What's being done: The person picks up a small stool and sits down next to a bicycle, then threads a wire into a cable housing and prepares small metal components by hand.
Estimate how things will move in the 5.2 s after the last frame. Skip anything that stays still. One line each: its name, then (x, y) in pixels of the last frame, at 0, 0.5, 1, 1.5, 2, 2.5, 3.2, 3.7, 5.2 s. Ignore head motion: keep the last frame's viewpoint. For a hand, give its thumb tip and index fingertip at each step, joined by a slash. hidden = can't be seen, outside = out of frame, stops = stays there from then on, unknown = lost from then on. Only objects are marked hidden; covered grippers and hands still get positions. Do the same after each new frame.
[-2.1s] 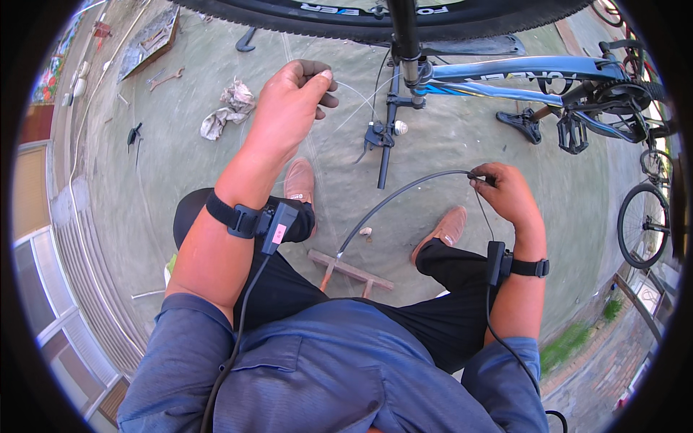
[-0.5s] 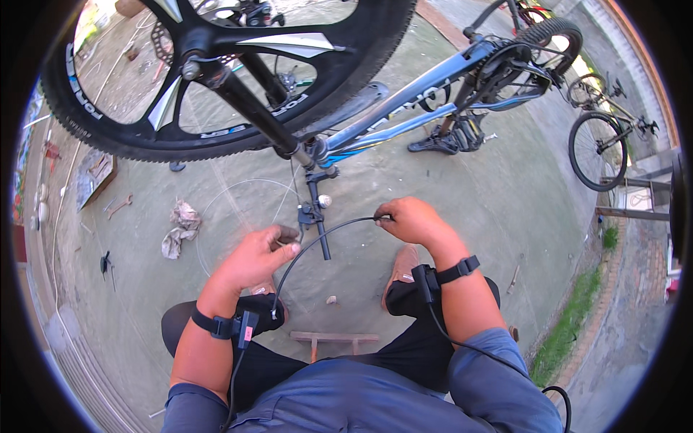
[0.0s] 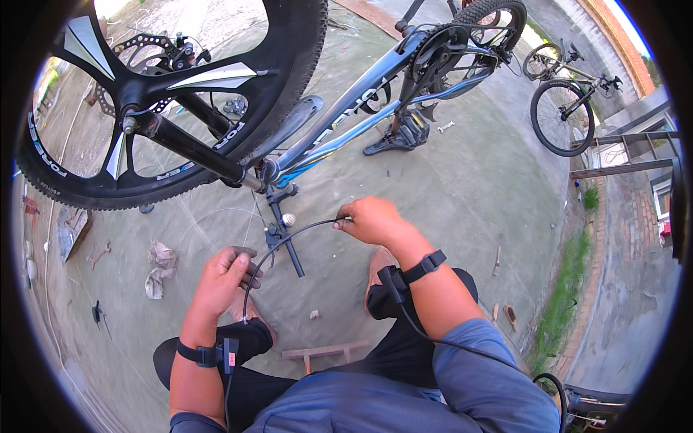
black cable housing: (279, 244) (281, 243) (281, 242) (281, 239) (281, 238) (284, 238) (283, 254) (306, 269) (315, 259)
small black cable fitting: (344, 219) (343, 218) (341, 220) (341, 221) (340, 221) (346, 219) (347, 225) (348, 225) (353, 238)
left hand: (246, 256)/(254, 257) (256, 272)/(258, 268) (253, 270)/(256, 265) (247, 267)/(246, 263) (249, 273)/(243, 267) (250, 276)/(245, 272) (260, 287)/(251, 282) (261, 296)/(251, 288) (278, 330)/(278, 321)
right hand: (336, 226)/(343, 221) (334, 227)/(342, 220) (334, 228)/(341, 222) (331, 229)/(340, 222) (331, 228)/(338, 223) (344, 222)/(343, 221) (345, 232)/(344, 227) (346, 234)/(348, 228) (351, 246)/(352, 239)

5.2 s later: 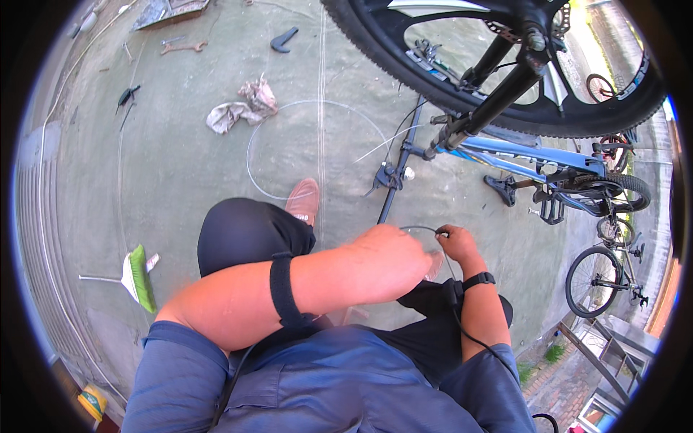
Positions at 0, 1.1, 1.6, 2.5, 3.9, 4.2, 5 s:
black cable housing: (416, 226) (387, 197) stops
small black cable fitting: (442, 233) (430, 218) (431, 214) (443, 207) (444, 206) stops
left hand: (404, 274)/(405, 266) (397, 277)/(401, 264) (398, 280)/(399, 265) (383, 290)/(392, 278) (381, 285)/(390, 274) (381, 284)/(390, 273) unknown
right hand: (438, 237)/(438, 232) (428, 218)/(426, 211) (425, 216)/(425, 212) (440, 209)/(438, 205) (442, 204)/(441, 204) (444, 204)/(442, 205) (449, 202)/(445, 194)

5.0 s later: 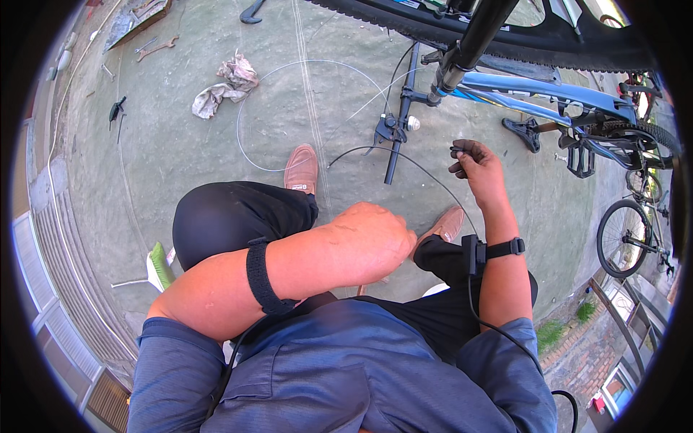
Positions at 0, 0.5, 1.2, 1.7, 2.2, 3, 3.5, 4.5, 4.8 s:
small black cable fitting: (456, 150) (453, 149) (453, 149) (455, 147) (450, 148) (461, 180) (474, 183) (472, 180) (478, 175)
right hand: (459, 153)/(454, 143) (457, 149)/(451, 145) (458, 144)/(451, 150) (460, 143)/(452, 153) (450, 151)/(450, 145) (472, 183)/(461, 193) (484, 194)/(482, 175) (479, 190)/(478, 174) (488, 181)/(485, 168)

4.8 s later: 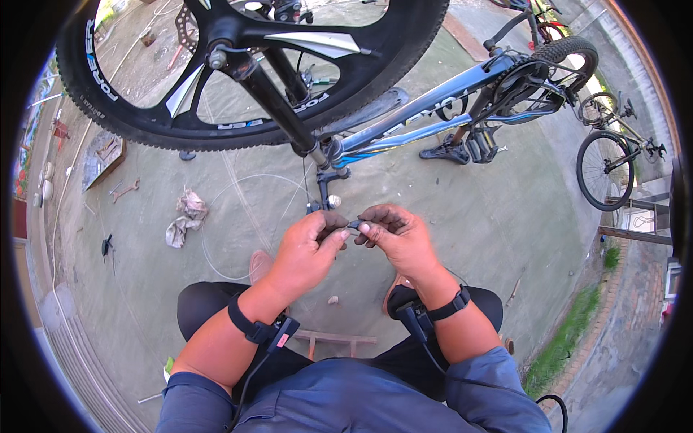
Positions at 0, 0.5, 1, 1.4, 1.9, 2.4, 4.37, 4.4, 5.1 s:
small black cable fitting: (354, 225) (360, 203) (374, 154) (369, 152) (365, 154) (364, 156) hidden hidden hidden
left hand: (342, 233)/(342, 227) (333, 235)/(330, 231) (321, 258)/(315, 248) (319, 257)/(315, 249) (320, 263)/(315, 252) (320, 266)/(314, 255) (263, 221)/(260, 216) (264, 221)/(261, 216) (253, 216)/(251, 214)
right hand: (362, 226)/(360, 216) (364, 202)/(363, 194) (374, 150)/(378, 149) (370, 148)/(373, 148) (368, 149)/(374, 148) (368, 149)/(374, 145) (453, 200)/(448, 193) (451, 199)/(446, 192) (439, 194)/(431, 187)

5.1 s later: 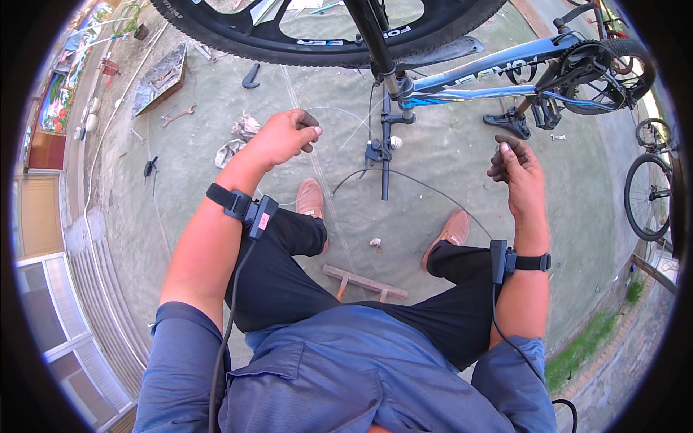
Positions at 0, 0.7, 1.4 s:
left hand: (319, 131)/(316, 131) (238, 152)/(242, 148) (276, 261)/(280, 257)

